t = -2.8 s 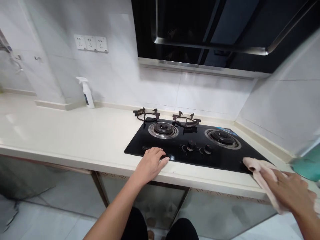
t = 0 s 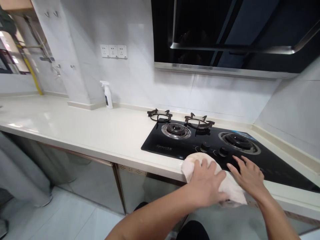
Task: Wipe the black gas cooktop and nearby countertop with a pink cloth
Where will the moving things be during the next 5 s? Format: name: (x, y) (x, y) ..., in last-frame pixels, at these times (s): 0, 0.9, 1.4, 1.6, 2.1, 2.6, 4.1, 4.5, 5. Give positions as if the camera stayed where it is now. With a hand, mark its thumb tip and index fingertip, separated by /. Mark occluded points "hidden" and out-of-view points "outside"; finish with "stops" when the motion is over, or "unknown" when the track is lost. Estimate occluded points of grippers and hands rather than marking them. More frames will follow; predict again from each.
pink cloth: (210, 177) (131, 163) (205, 179) (210, 181) (138, 165) (124, 163) (203, 179) (189, 161) (188, 152)
left hand: (230, 196)/(222, 173) (136, 161)/(134, 148) (218, 193)/(222, 179) (218, 194)/(229, 190) (138, 174)/(142, 164) (124, 173)/(132, 154) (211, 173)/(205, 157) (193, 144)/(190, 140) (204, 149)/(197, 141)

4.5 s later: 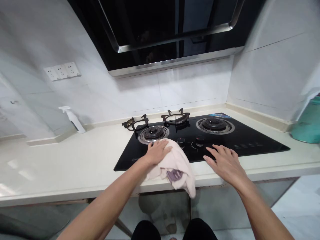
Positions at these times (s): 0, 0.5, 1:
pink cloth: (171, 165) (168, 156) (147, 157)
left hand: (170, 147)/(169, 142) (181, 148)/(176, 141) (157, 151)/(155, 143)

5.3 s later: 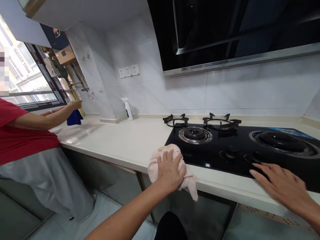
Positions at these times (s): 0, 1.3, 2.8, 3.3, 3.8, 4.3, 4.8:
pink cloth: (171, 170) (152, 166) (174, 172) (168, 156) (177, 156) (192, 164) (183, 161)
left hand: (183, 166)/(182, 156) (158, 162)/(157, 152) (185, 182)/(182, 164) (167, 147)/(165, 140) (188, 154)/(185, 145) (180, 149)/(179, 140) (156, 150)/(157, 148)
right hand: (251, 171)/(251, 165) (249, 170)/(248, 164) (249, 170)/(248, 164) (248, 169)/(247, 164) (247, 171)/(247, 164) (243, 165)/(241, 161) (173, 154)/(178, 150)

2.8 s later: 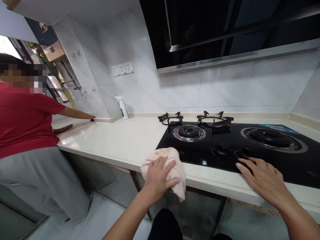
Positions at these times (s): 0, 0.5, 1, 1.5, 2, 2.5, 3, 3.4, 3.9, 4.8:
pink cloth: (166, 171) (161, 155) (171, 155) (185, 161) (176, 159) (167, 143) (207, 164) (270, 181) (283, 164) (226, 138)
left hand: (178, 180)/(175, 163) (160, 146)/(158, 139) (182, 152)/(179, 143) (173, 148)/(172, 139) (150, 149)/(151, 147) (149, 149)/(150, 147) (149, 150)/(150, 146) (149, 150)/(149, 146) (149, 151)/(148, 146) (148, 153)/(148, 148)
right hand: (239, 166)/(238, 160) (237, 165)/(237, 160) (237, 167)/(237, 160) (233, 162)/(231, 158) (167, 152)/(171, 148) (160, 140)/(164, 135) (203, 163)/(200, 156) (262, 172)/(258, 168) (269, 151)/(266, 150) (217, 138)/(218, 134)

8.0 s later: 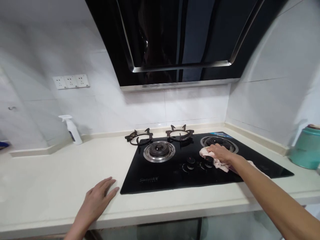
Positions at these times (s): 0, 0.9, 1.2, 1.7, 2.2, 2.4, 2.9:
pink cloth: (221, 161) (200, 159) (199, 156) (233, 164) (231, 189) (198, 193) (146, 206)
right hand: (209, 156)/(206, 154) (199, 170)/(193, 162) (198, 164)/(195, 156) (217, 159)/(214, 154) (211, 181)/(214, 178) (179, 191)/(181, 184) (122, 217)/(125, 211)

